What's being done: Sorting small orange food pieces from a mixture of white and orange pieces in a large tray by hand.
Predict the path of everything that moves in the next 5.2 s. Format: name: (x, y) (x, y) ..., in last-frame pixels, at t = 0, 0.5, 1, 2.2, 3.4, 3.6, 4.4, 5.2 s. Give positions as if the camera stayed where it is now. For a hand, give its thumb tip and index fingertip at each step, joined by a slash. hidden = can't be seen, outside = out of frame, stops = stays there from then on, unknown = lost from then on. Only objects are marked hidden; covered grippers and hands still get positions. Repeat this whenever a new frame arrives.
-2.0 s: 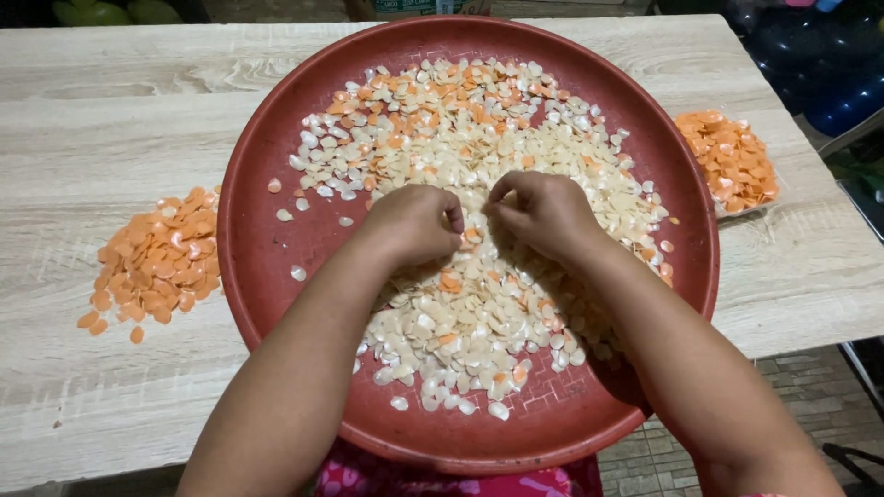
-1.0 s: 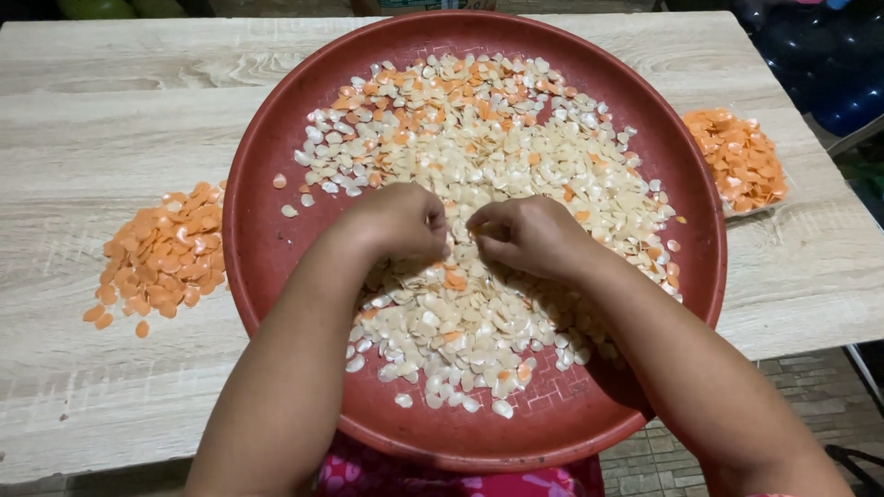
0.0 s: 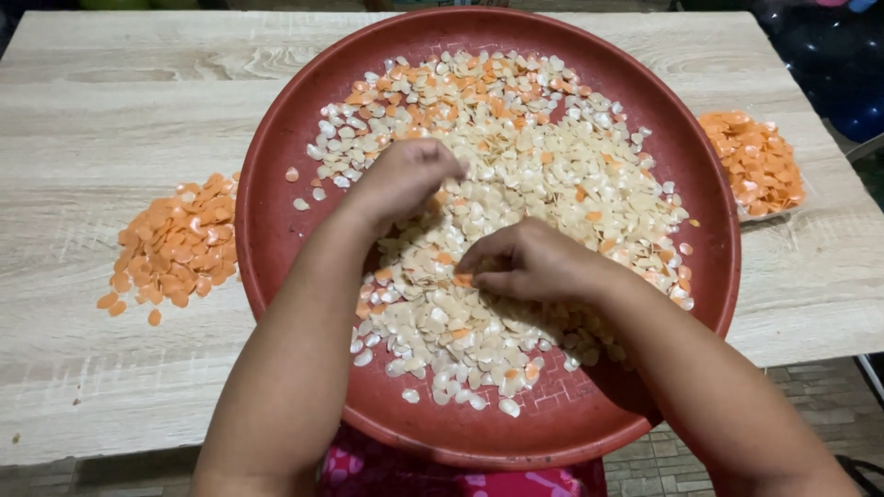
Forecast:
small handful of orange pieces: hidden hidden (535, 218) hidden hidden hidden (585, 176) (563, 182)
left hand: (468, 176)/(466, 186) (438, 270)/(447, 261) (454, 219)/(457, 224) (445, 266)/(440, 263) (468, 199)/(458, 215) (447, 254)/(436, 251) (438, 253)/(444, 254) (513, 181)/(534, 235)
right hand: (476, 292)/(460, 278) (478, 246)/(471, 237) (535, 187)/(517, 197) (476, 293)/(465, 281) (492, 247)/(481, 242) (465, 292)/(458, 279) (586, 155)/(580, 156) (635, 104)/(566, 154)

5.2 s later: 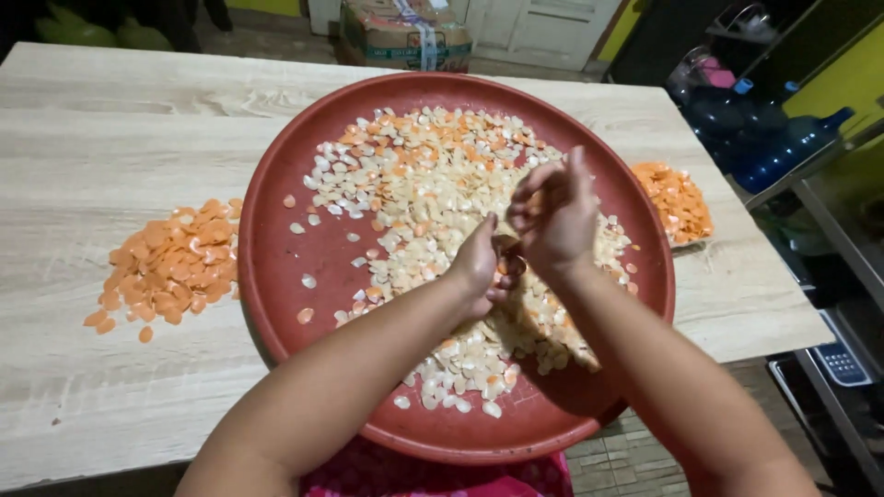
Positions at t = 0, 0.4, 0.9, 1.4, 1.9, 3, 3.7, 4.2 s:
small handful of orange pieces: (500, 271) (484, 250) hidden hidden hidden hidden hidden hidden
left hand: (491, 208)/(510, 251) (493, 198)/(495, 226) (202, 190)/(184, 211) (243, 196)/(219, 179) (466, 206)/(471, 192) (460, 250)/(448, 196) (434, 216)/(428, 203) (504, 307)/(501, 284)
right hand: (584, 150)/(535, 186) (541, 174)/(494, 193) (574, 332)/(568, 257) (540, 308)/(536, 250) (481, 217)/(476, 185) (499, 233)/(501, 200) (540, 219)/(547, 193) (535, 316)/(524, 288)

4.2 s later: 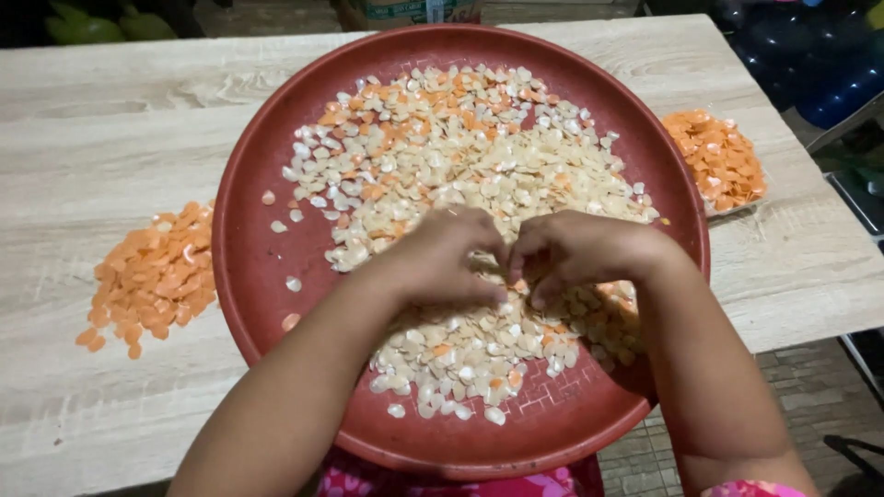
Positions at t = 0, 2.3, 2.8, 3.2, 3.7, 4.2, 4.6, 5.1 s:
left hand: (497, 309)/(496, 281) (417, 400)/(411, 395) (427, 424)/(398, 448) (425, 370)/(428, 367) (433, 351)/(426, 354) (426, 345)/(425, 347) (440, 314)/(440, 310) (470, 259)/(482, 253)
right hand: (539, 313)/(527, 280) (596, 411)/(602, 409) (583, 426)/(590, 432) (537, 393)/(527, 374) (513, 283)/(504, 283) (528, 285)/(520, 278) (551, 263)/(548, 253) (596, 242)/(582, 229)

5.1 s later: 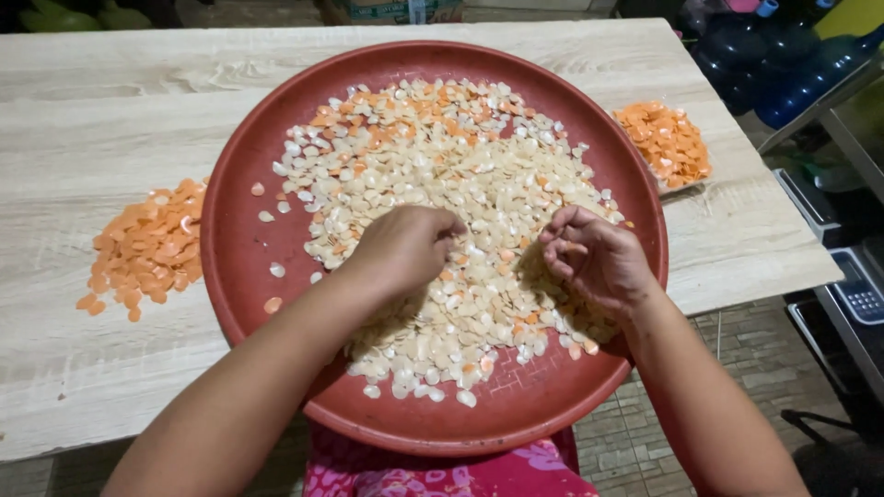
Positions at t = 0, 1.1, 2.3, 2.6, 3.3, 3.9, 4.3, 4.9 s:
small handful of orange pieces: (569, 255) hidden (615, 232) hidden hidden hidden hidden hidden
left hand: (452, 251)/(463, 247) (441, 273)/(440, 272) (468, 285)/(459, 284) (463, 276)/(455, 279) (457, 248)/(466, 231) (448, 254)/(432, 260) (459, 281)/(458, 273) (461, 296)/(457, 279)
right hand: (568, 239)/(556, 227) (526, 245)/(524, 246) (625, 196)/(613, 198) (567, 208)/(586, 197) (532, 188)/(531, 178) (476, 218)/(473, 207) (497, 285)/(489, 276) (507, 290)/(498, 282)

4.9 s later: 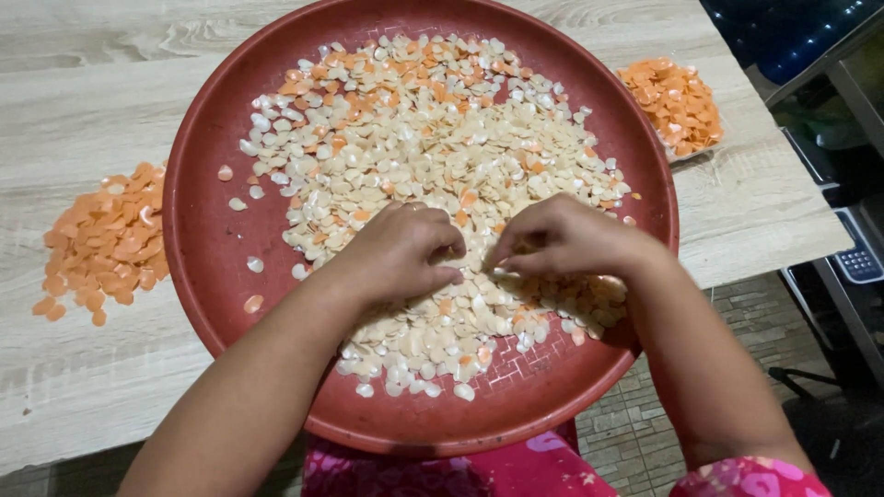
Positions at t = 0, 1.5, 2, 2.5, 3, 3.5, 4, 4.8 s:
small handful of orange pieces: hidden hidden (543, 187) (544, 175) (545, 164) (553, 166) (561, 168) (558, 181)
left hand: (458, 284)/(453, 265) (451, 204)/(453, 202) (427, 208)/(431, 205) (434, 237)/(437, 228) (394, 173)/(400, 174) (413, 235)/(411, 225) (405, 185)/(406, 182) (448, 230)/(453, 224)
right hand: (508, 276)/(498, 267) (475, 203)/(473, 190) (523, 165)/(517, 168) (450, 242)/(447, 225) (545, 152)/(527, 150) (471, 203)/(468, 189) (556, 146)/(552, 150) (505, 245)/(498, 234)

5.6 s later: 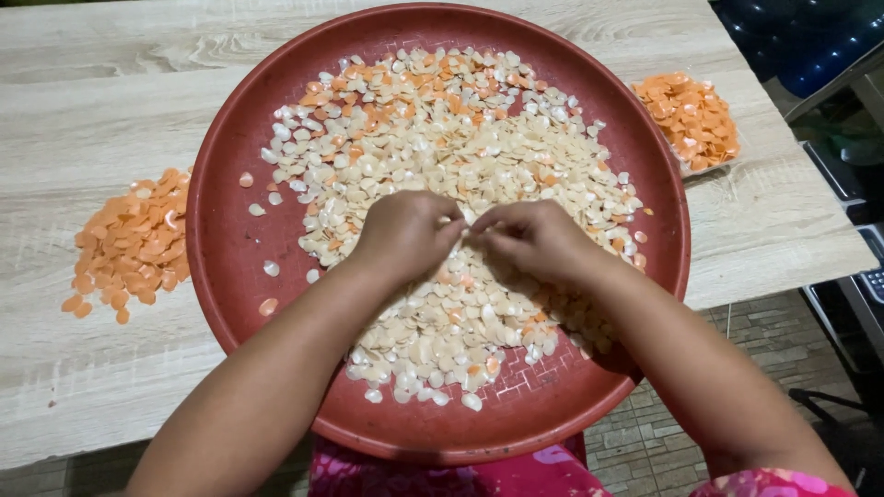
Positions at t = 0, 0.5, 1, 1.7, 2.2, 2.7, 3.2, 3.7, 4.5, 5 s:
small handful of orange pieces: hidden hidden hidden (551, 199) hidden hidden hidden (574, 191) hidden hidden
left hand: (460, 234)/(458, 236) (443, 205)/(447, 214) (438, 269)/(437, 264) (413, 198)/(428, 200) (416, 220)/(426, 215) (446, 271)/(452, 265) (419, 246)/(424, 239) (442, 229)/(438, 231) (458, 235)/(467, 224) (479, 236)/(476, 233)
right hand: (480, 242)/(471, 232) (480, 247)/(474, 239) (467, 286)/(461, 261) (549, 194)/(535, 182) (518, 218)/(513, 201) (472, 271)/(464, 260) (466, 275)/(464, 266) (561, 166)/(547, 168) (501, 229)/(492, 212) (534, 218)/(529, 205)

